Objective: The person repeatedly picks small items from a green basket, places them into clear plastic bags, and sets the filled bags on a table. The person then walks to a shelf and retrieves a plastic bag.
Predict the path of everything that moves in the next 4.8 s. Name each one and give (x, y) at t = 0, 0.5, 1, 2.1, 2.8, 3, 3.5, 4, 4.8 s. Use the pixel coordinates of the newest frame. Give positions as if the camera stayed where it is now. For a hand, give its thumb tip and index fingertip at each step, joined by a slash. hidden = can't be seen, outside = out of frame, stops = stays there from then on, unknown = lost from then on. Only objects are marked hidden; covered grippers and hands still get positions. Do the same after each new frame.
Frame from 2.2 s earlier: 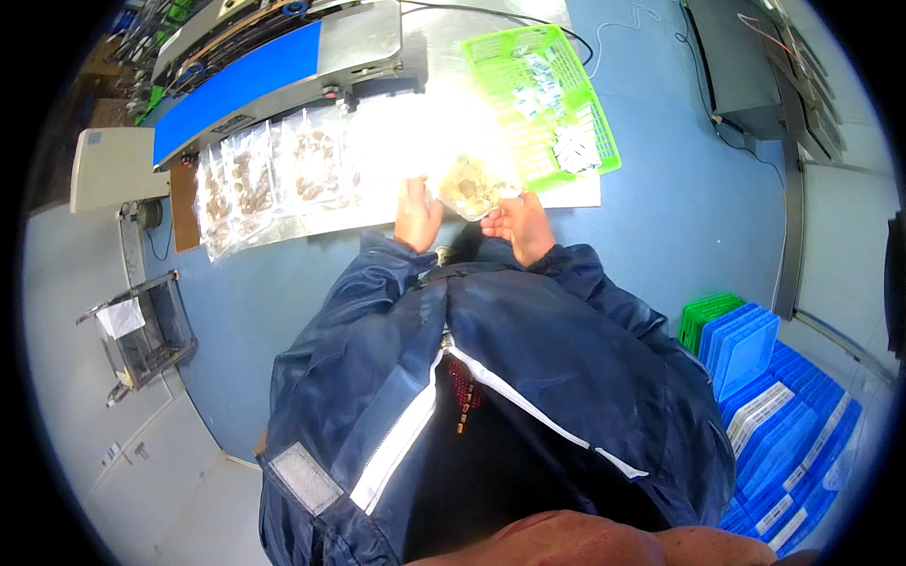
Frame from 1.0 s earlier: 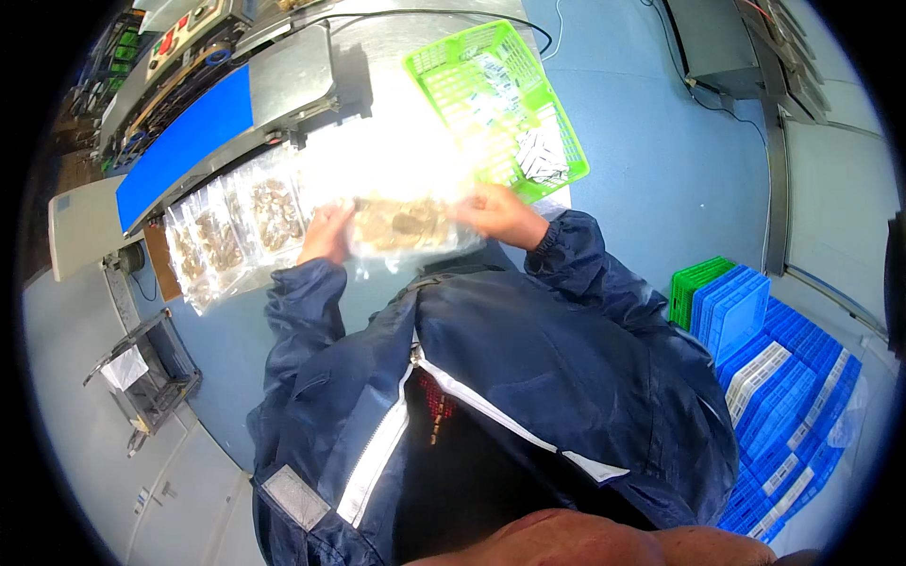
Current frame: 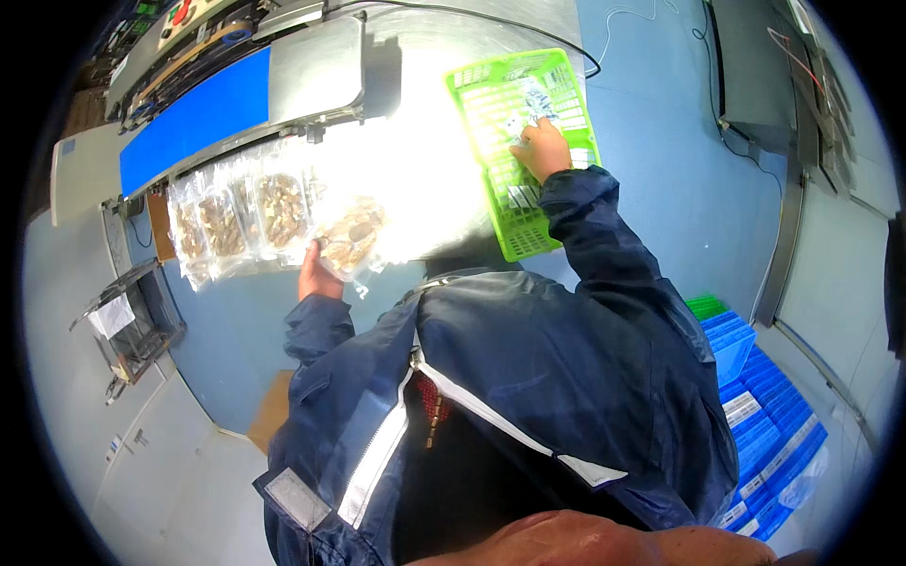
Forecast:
clear tray of dried slices: (350, 235) (375, 258) (358, 252) (248, 202) stops
clear tray of dried slices: hidden hidden hidden hidden outside outside outside (415, 25) (415, 25)
clear tray of dried slices: hidden hidden hidden outside outside outside outside outside (467, 150)
clear plastic bag: (358, 235) (386, 258) (369, 256) (247, 197) stops
clear plastic bag: hidden hidden hidden (396, 215) (361, 209) (354, 219) (358, 216) (369, 201) (355, 184)
small white sachets: (524, 137) (409, 223) hidden hidden hidden hidden hidden hidden hidden
left hand: (314, 244)/(324, 232) (323, 261)/(343, 240) (307, 272)/(325, 246) (368, 194)/(379, 195) (366, 261)/(360, 247) (364, 272)/(357, 262) (373, 251)/(366, 248) (348, 251)/(344, 238) (353, 210)/(347, 205)
right hand: (517, 150)/(529, 143) (409, 222)/(389, 204) (356, 220)/(357, 203) (394, 183)/(412, 188) outside outside outside outside (537, 91)/(503, 82)

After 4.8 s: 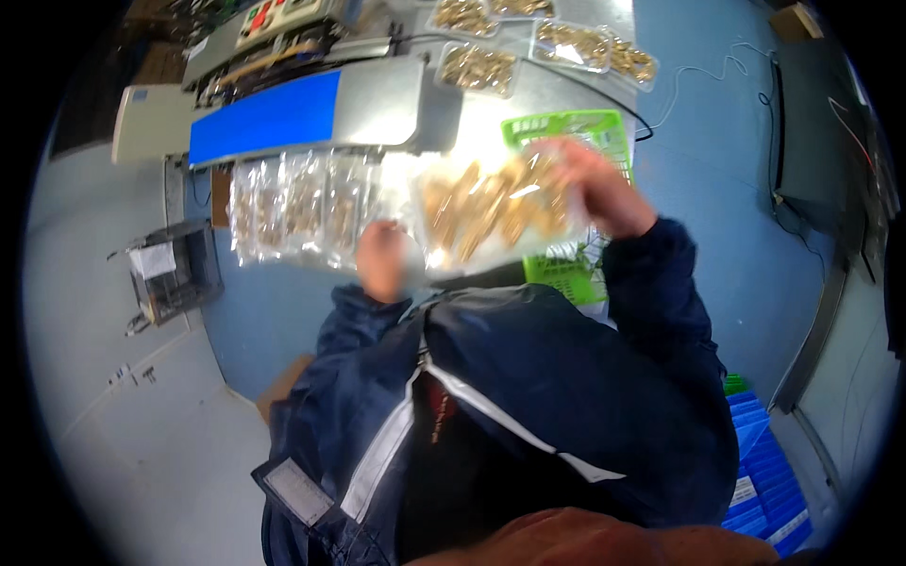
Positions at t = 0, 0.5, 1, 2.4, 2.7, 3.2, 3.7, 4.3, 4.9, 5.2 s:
clear tray of dried slices: (498, 207) (495, 265) (486, 276) (421, 247) (420, 247) (397, 265) (385, 277) (376, 294) (256, 213) (249, 219)
clear plastic bag: (403, 212) (462, 231) (480, 249) (429, 252) (428, 251) (407, 266) (393, 282) (387, 288) (257, 208) (250, 214)
small white sachets: hidden hidden hidden hidden (567, 224) (555, 168) (445, 247) (390, 279) hidden hidden
left hand: (397, 235)/(393, 229) (442, 256)/(438, 239) (459, 271)/(457, 264) (380, 229)/(396, 226) (377, 231)/(390, 227) (367, 253)/(381, 247) (347, 280)/(361, 267) (352, 288)/(372, 267) (239, 233)/(249, 231) (252, 233)/(241, 238)
right hand: (566, 162)/(539, 148) (530, 273)/(540, 256) (509, 284)/(526, 268) (580, 246)/(586, 238) (558, 240)/(552, 230) (544, 187)/(551, 180) (447, 232)/(441, 226) (391, 277)/(388, 261) (461, 198)/(480, 182) (470, 197)/(478, 195)

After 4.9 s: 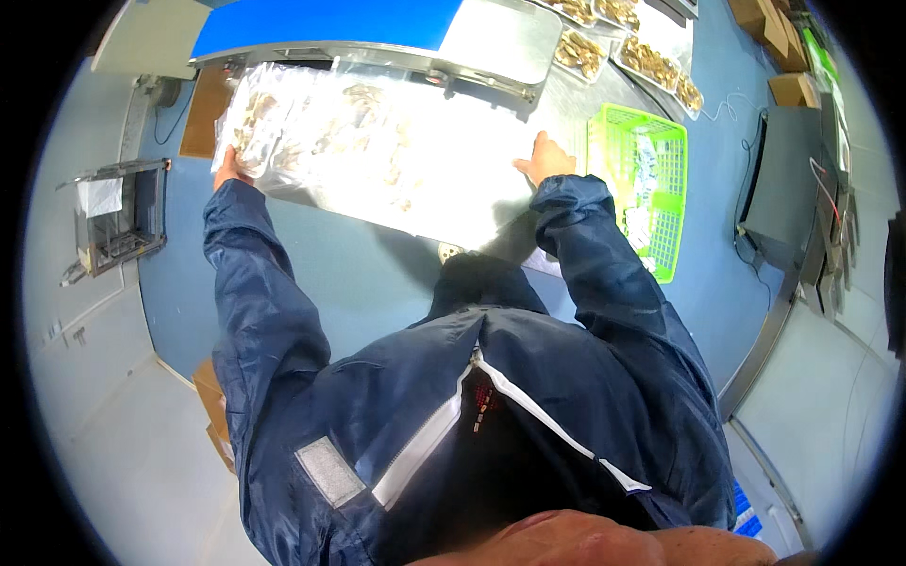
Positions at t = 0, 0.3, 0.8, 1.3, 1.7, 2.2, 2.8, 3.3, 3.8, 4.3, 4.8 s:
clear tray of dried slices: (578, 54) (578, 54) (578, 54) (578, 54) (578, 54) (626, 58) (554, 229) (543, 234) (563, 217) (510, 216) (506, 205)
clear plastic bag: (488, 163) (512, 168) (540, 240) (539, 226) (474, 193) (486, 191) (519, 194) (536, 210) (556, 222) (524, 224) (514, 211)
small white sachets: hidden hidden hidden hidden hidden hidden hidden hidden hidden (631, 225) (649, 177)
left hand: (227, 148)/(239, 149) (256, 143)/(238, 148) (541, 227)/(544, 218) (519, 230)/(516, 208) (444, 211)/(442, 205) (465, 206)/(460, 202) (501, 210)/(499, 194) (530, 232)/(531, 224) (548, 213)/(540, 176) (478, 185)/(479, 182) (474, 177)/(470, 174)
right hand: (518, 163)/(540, 153) (544, 163)/(550, 163) (549, 203)/(552, 221) (567, 220)/(570, 227) (602, 69)/(603, 75) (655, 76)/(652, 83) (587, 255)/(581, 252) (559, 253)/(557, 254) (581, 247)/(577, 248) (619, 237)/(632, 232) (644, 193)/(642, 193)

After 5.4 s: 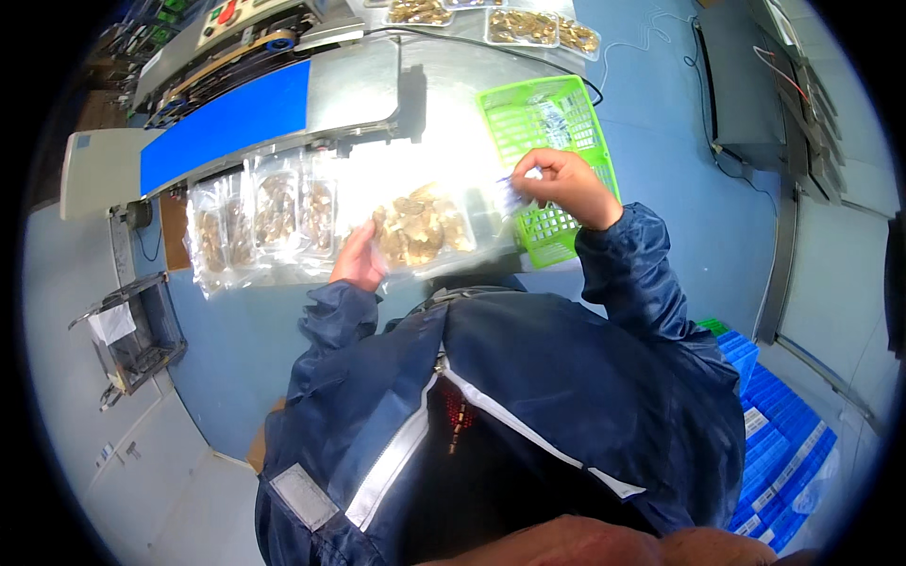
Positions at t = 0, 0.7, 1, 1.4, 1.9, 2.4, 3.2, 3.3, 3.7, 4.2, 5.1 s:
clear tray of dried slices: (422, 228) (368, 246) (272, 219) stops
clear tray of dried slices: (521, 27) (521, 27) (521, 27) (521, 27) (521, 27) (521, 27) (512, 35) (507, 35) (497, 29) (465, 238) (463, 262)
clear plastic bag: (439, 226) (378, 249) (272, 212) stops
clear plastic bag: hidden hidden (412, 205) (424, 218) (437, 236) (420, 203) (408, 227) (407, 229) (410, 231) (393, 214) (448, 237)
left hand: (369, 224)/(387, 213) (324, 266)/(338, 247) (266, 257)/(263, 252) (365, 254)/(340, 230) (403, 200)/(414, 208) (392, 193)/(389, 192) (376, 244)/(369, 241) (372, 241)/(365, 243) (376, 243)/(370, 245) (385, 234)/(377, 232) (444, 263)/(444, 255)
right hand: (524, 181)/(521, 181) (452, 171)/(447, 166) (443, 188)/(458, 167) (459, 188)/(466, 189) (450, 217)/(457, 225) (421, 171)/(430, 177) (542, 34)/(550, 40) (533, 36)/(539, 42) (517, 23)/(527, 31) (528, 190)/(524, 204) (488, 264)/(483, 266)

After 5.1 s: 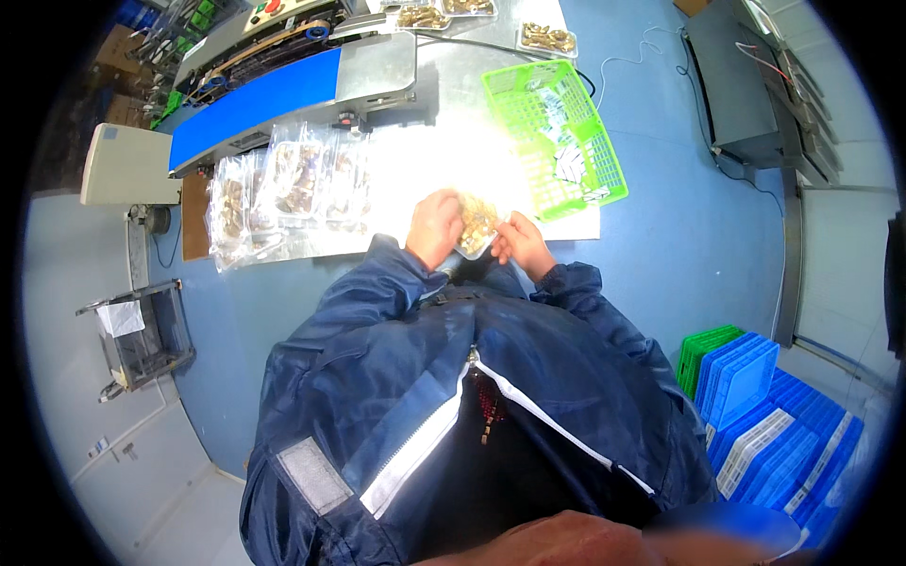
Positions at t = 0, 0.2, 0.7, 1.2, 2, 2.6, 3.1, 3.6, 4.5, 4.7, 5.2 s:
clear tray of dried slices: (474, 224) (457, 184) (460, 244) (432, 198) (420, 217) (414, 243) (355, 257) (391, 212) (398, 187) (397, 177) (397, 177)
clear plastic bag: (460, 195) (458, 177) (465, 242) (445, 200) (435, 215) (425, 241) (356, 249) (392, 204) (398, 181) (396, 170) (396, 170)
clear plastic bag: hidden hidden hidden hidden hidden hidden (416, 188) (437, 173) (466, 155) (446, 183) (426, 177)
small white sachets: hidden hidden hidden (564, 178) (540, 125) (437, 203) hidden hidden hidden hidden hidden
left hand: (456, 218)/(456, 211) (484, 226)/(483, 219) (413, 212)/(425, 207) (391, 187)/(395, 189) (377, 213)/(389, 208) (380, 260)/(404, 235) (345, 293)/(345, 292) (389, 244)/(382, 238) (414, 209)/(412, 208) (449, 191)/(443, 182) (422, 200)/(414, 183)
right hand: (498, 223)/(494, 228) (483, 211)/(483, 208) (520, 225)/(514, 218) (559, 187)/(564, 184) (529, 134)/(535, 139) (445, 201)/(431, 185) (443, 178)/(425, 161) (451, 148)/(434, 143) (471, 138)/(471, 135) (454, 166)/(466, 171) (443, 192)/(459, 196)

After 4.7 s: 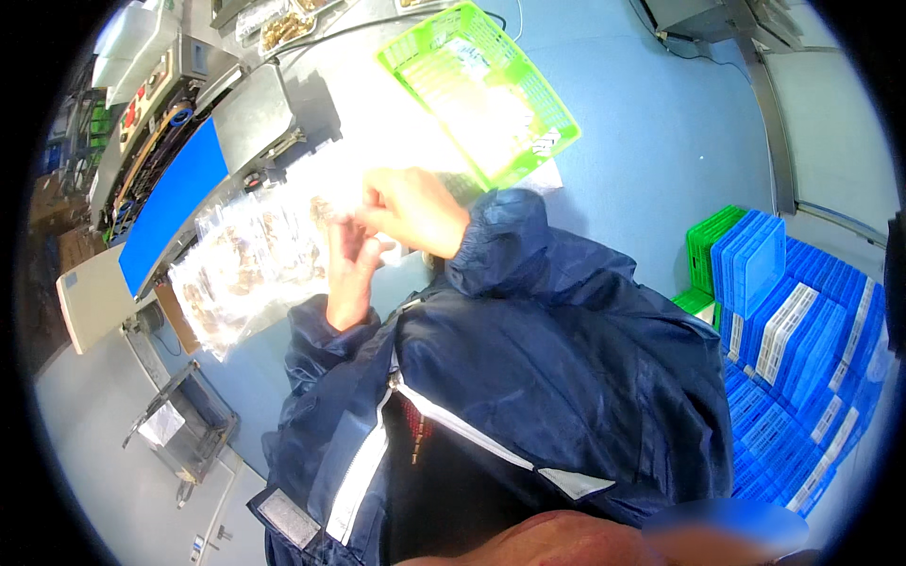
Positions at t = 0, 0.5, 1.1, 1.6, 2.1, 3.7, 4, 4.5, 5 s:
clear tray of dried slices: (422, 3) (422, 3) (422, 3) outside (403, 128) (390, 182) (378, 192) (363, 194) (361, 216)
clear plastic bag: (368, 219) (339, 235) (360, 195) (369, 200) (366, 212) (404, 190) (394, 196) (378, 197) (377, 216)
small white sachets: hidden hidden hidden hidden hidden hidden (510, 119) (488, 83) (486, 70)
left hand: (372, 231)/(365, 217) (350, 251)/(335, 236) (326, 235)/(324, 229) (329, 216)/(327, 210) (337, 199)/(335, 198) (348, 215)/(346, 198) (360, 215)/(355, 199) (346, 215)/(344, 202) (348, 236)/(344, 222)
right hand: (364, 206)/(380, 203) (356, 260)/(374, 256) outside outside/(451, 1) (470, 93)/(488, 113) (492, 131)/(490, 132) (516, 132)/(517, 128) (496, 92)/(500, 95) (490, 89)/(491, 88)

